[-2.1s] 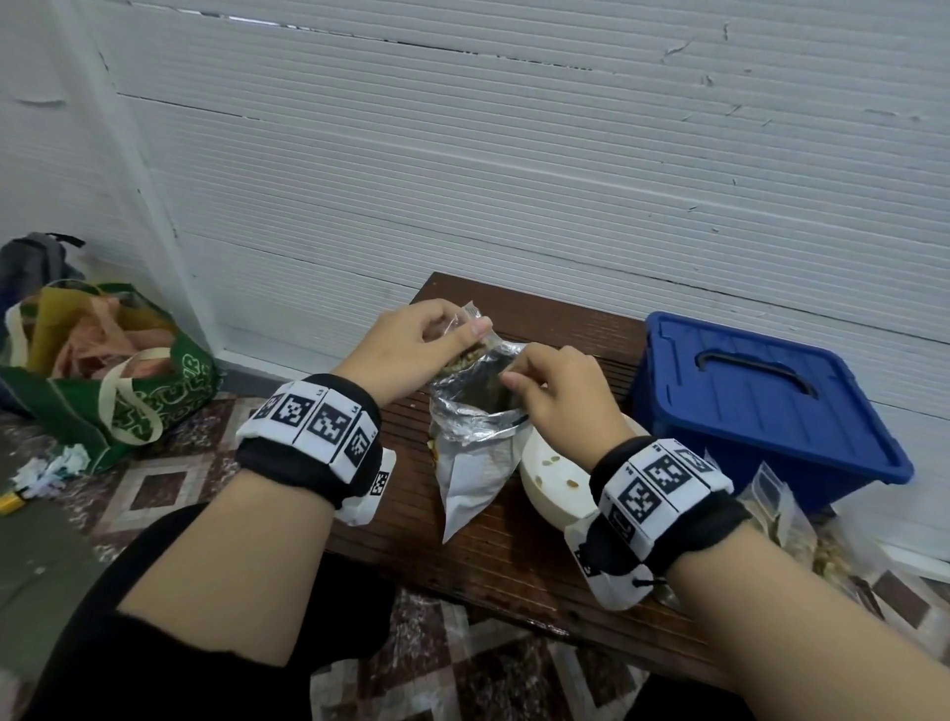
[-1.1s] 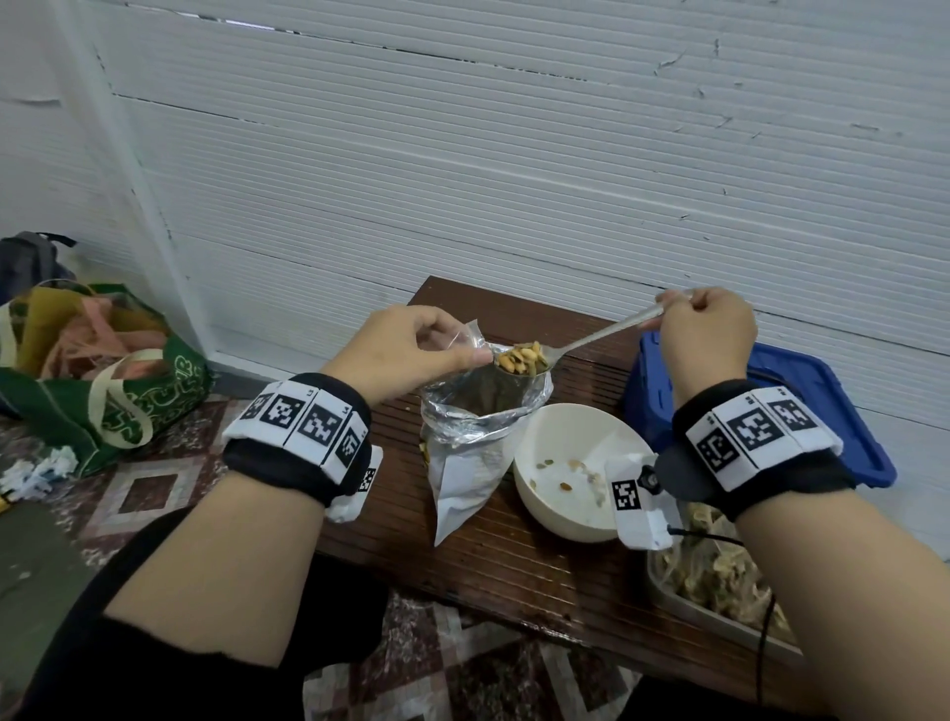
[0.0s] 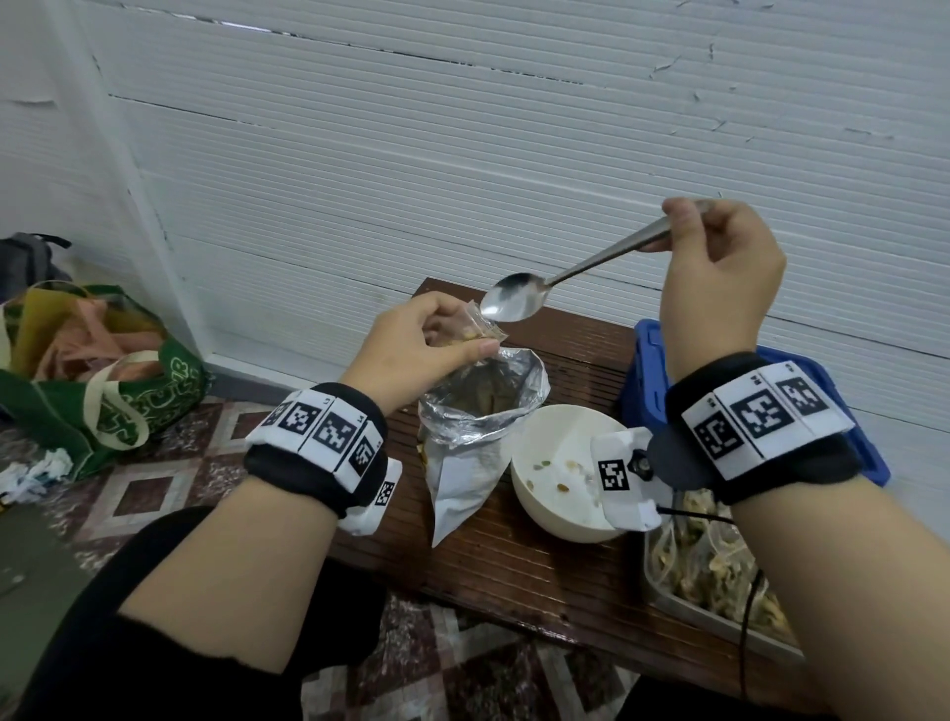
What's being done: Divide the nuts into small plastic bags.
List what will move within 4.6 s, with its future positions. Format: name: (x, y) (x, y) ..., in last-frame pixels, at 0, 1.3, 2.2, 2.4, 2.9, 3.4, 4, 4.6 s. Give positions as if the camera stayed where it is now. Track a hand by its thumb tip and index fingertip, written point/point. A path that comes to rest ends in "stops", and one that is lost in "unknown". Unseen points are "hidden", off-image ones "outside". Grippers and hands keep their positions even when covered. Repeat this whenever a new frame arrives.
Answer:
metal spoon: (588, 263) (525, 374) stops
small clear plastic bag: (468, 336) (492, 354) (750, 472) (808, 492) (870, 541) (847, 568) (846, 566) (804, 565)
left hand: (501, 350)/(478, 323) (510, 343)/(501, 308) (748, 463)/(727, 431) (796, 472)/(781, 437) (873, 525)/(844, 485) (865, 565)/(838, 519) (884, 589)/(839, 501) (630, 478)/(619, 449)
right hand: (678, 203)/(667, 213) (557, 346)/(561, 362) (847, 450)/(838, 456) (896, 475)/(876, 478) (944, 504)/(933, 507) (943, 504)/(932, 505) (921, 497)/(899, 495) (874, 431)/(869, 440)

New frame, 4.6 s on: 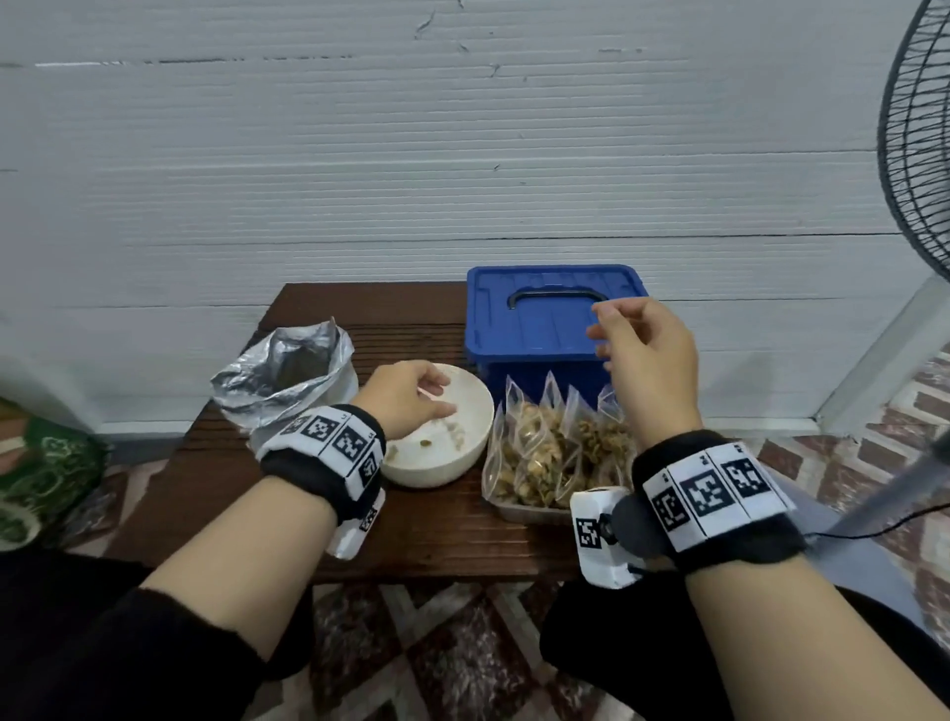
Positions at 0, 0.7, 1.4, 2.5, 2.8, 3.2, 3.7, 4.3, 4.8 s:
metal spoon: (329, 345) (329, 345) (329, 345) (329, 345) (329, 345) (329, 345) (329, 345) (303, 361) (308, 370)
small clear plastic bag: (453, 434) (445, 435) (437, 338) (454, 366) (458, 365) (427, 342) (243, 294) (238, 323) (232, 326)
left hand: (458, 412)/(449, 389) (440, 450)/(436, 423) (450, 354)/(422, 341) (494, 408)/(475, 344) (488, 403)/(471, 344) (456, 363)/(437, 323) (291, 306)/(269, 269) (274, 332)/(265, 327) (272, 332)/(266, 328)
right hand: (604, 305)/(596, 314) (495, 299)/(488, 306) (477, 333)/(498, 309) (473, 370)/(491, 322) (480, 372)/(496, 322) (479, 323)/(489, 308) (382, 333)/(378, 325) (293, 348)/(302, 355) (292, 366)/(301, 373)

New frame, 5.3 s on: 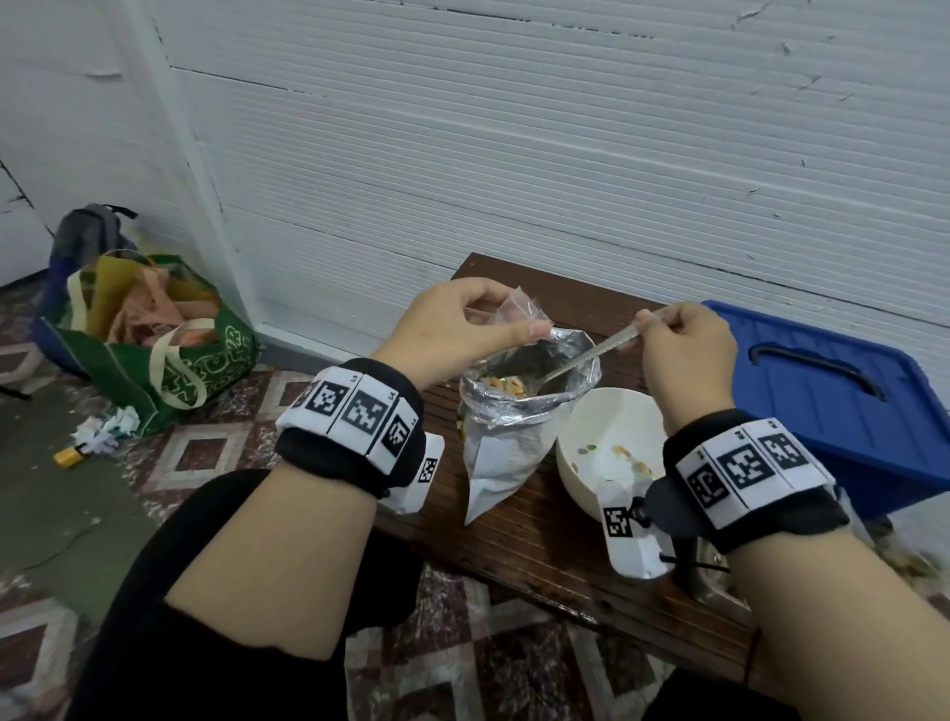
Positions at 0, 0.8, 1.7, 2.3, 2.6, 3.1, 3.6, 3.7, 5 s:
metal spoon: (572, 363) (611, 312) (583, 347) (564, 370) (582, 359) (631, 315) (593, 297) (591, 287) (560, 371)
small clear plastic bag: (514, 315) (534, 347) (500, 322) (503, 327) (499, 321) (505, 338) (523, 343) (525, 338) (503, 325)
left hand: (549, 328)/(528, 310) (560, 384)/(543, 337) (541, 321)/(516, 321) (536, 329)/(519, 327) (531, 329)/(517, 321) (536, 366)/(521, 332) (569, 368)/(549, 340) (566, 354)/(544, 332) (528, 314)/(518, 317)
right hand: (645, 311)/(639, 337) (690, 258)/(679, 284) (610, 300)/(613, 322) (573, 344)/(582, 367) (653, 305)/(637, 334) (722, 266)/(703, 295) (651, 246)/(650, 267) (653, 233)/(656, 249) (556, 355)/(571, 376)

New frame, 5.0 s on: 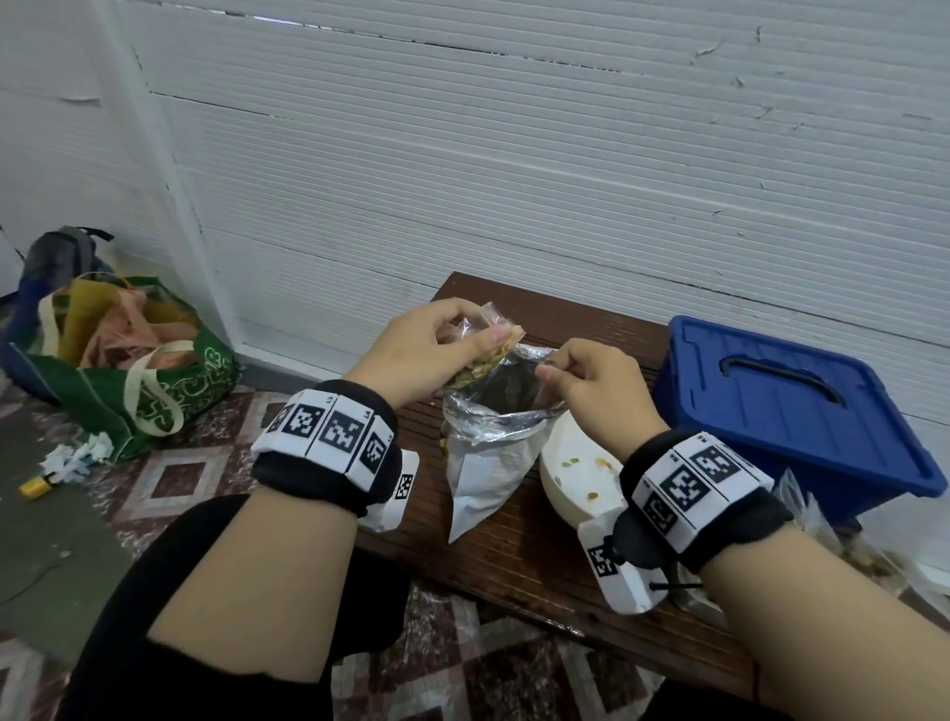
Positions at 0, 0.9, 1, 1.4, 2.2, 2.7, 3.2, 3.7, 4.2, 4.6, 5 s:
metal spoon: (540, 387) (614, 321) (610, 319) (576, 320) (605, 308) (543, 381) (545, 377) hidden hidden hidden hidden
small clear plastic bag: (484, 343) (478, 348) (481, 350) (504, 359) (463, 324) (476, 328) (508, 326) (679, 412) (836, 515) (847, 580) (834, 592)
left hand: (508, 333)/(498, 335) (510, 363)/(494, 345) (517, 368)/(499, 347) (538, 379)/(518, 351) (491, 300)/(477, 296) (503, 300)/(498, 286) (513, 302)/(512, 277) (691, 393)/(686, 370) (840, 494)/(822, 475) (874, 572)/(852, 545) (860, 587)/(840, 558)
right hand: (536, 371)/(552, 391) (700, 270)/(680, 295) (692, 266)/(669, 292) (645, 264)/(627, 288) (684, 239)/(685, 263) (541, 358)/(559, 368) (586, 340)/(592, 352) (831, 392)/(822, 400) outside outside outside

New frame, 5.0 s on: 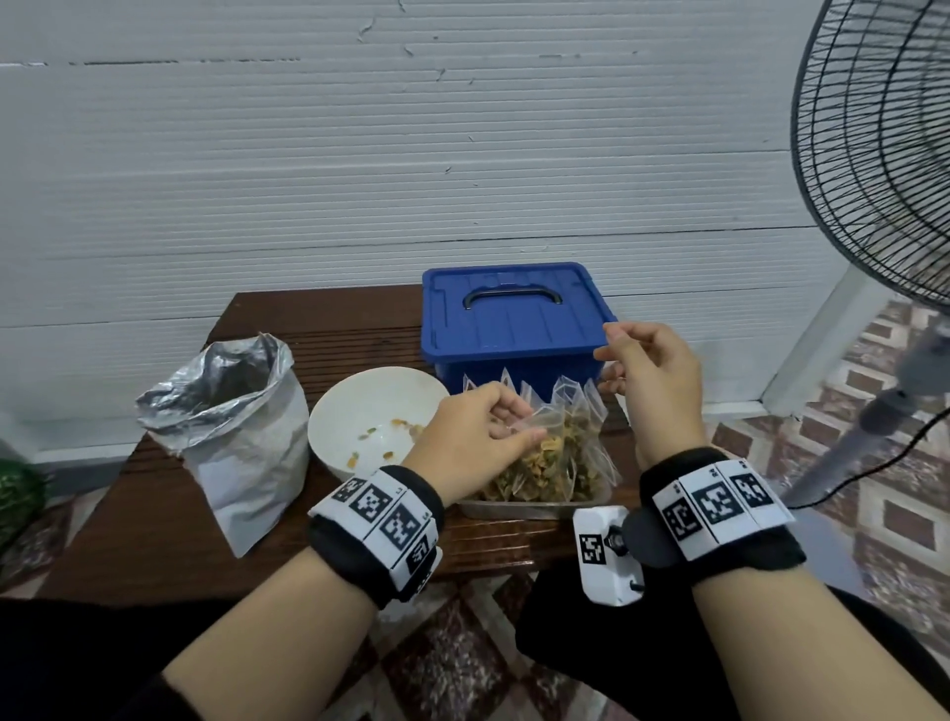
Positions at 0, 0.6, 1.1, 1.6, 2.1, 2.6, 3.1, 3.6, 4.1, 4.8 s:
small clear plastic bag: hidden hidden hidden (406, 438) (406, 441) (388, 416) (406, 331) (420, 347) (416, 354) (289, 314)
left hand: (547, 435)/(531, 420) (563, 463)/(541, 422) (551, 447)/(532, 414) (417, 455)/(403, 422) (402, 457)/(388, 425) (404, 395)/(394, 400) (387, 335)/(389, 335) (451, 383)/(396, 279) (453, 388)/(437, 324) (332, 335)/(309, 292)
right hand: (611, 330)/(607, 333) (577, 327)/(574, 331) (559, 330)/(556, 335) (546, 325)/(542, 329) (517, 329)/(512, 332) (501, 326)/(496, 328) (455, 334)/(462, 311) (455, 348)/(456, 333) (448, 337)/(437, 350) (408, 334)/(391, 339)

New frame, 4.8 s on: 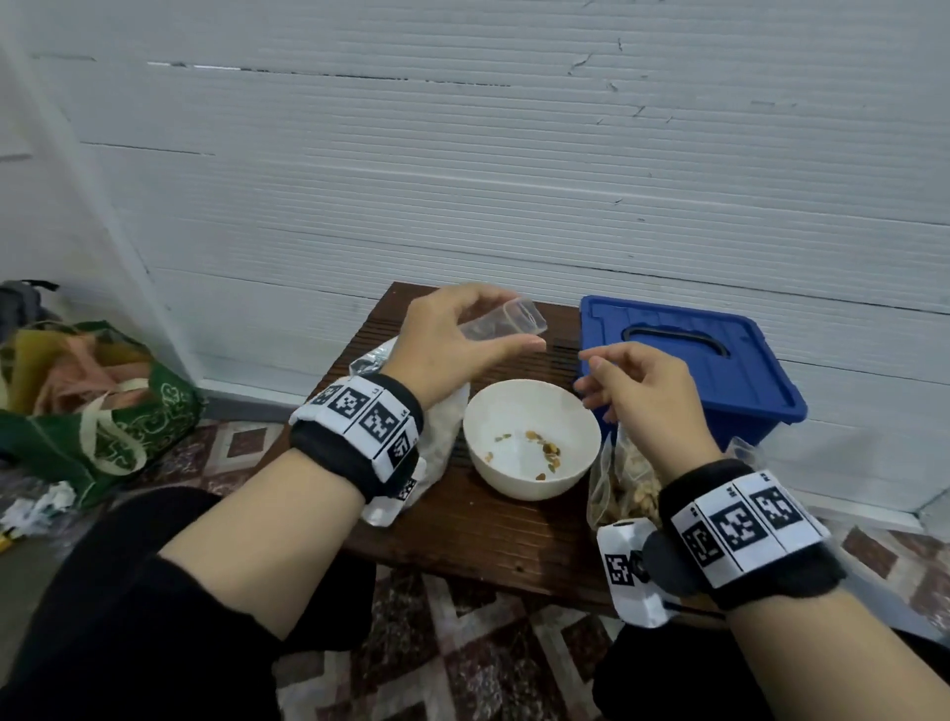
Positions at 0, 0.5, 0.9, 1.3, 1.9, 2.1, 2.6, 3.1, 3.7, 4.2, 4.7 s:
metal spoon: hidden (449, 354) (421, 367) (420, 366) (450, 353) (467, 337) (483, 306) (433, 282) (434, 333) (421, 374) (445, 354)
small clear plastic bag: (505, 321) (378, 305) (378, 328) (384, 333) (362, 316) (354, 324) (399, 345) (393, 333) (373, 325) (378, 330) (369, 323)
left hand: (541, 349)/(522, 305) (412, 321)/(391, 299) (411, 337)/(388, 325) (416, 341)/(394, 329) (399, 331)/(380, 315) (388, 342)/(370, 317) (430, 374)/(416, 334) (425, 348)/(408, 331) (398, 338)/(391, 326) (403, 343)/(393, 332) (395, 336)/(387, 325)
right hand: (597, 361)/(579, 362) (465, 334)/(464, 325) (421, 345)/(432, 359) (427, 339)/(422, 358) (518, 302)/(499, 324) (539, 292)/(517, 310) (541, 253)/(522, 274) (491, 220)/(472, 229) (462, 281)/(453, 294) (421, 361)/(425, 375) (514, 305)/(488, 328)

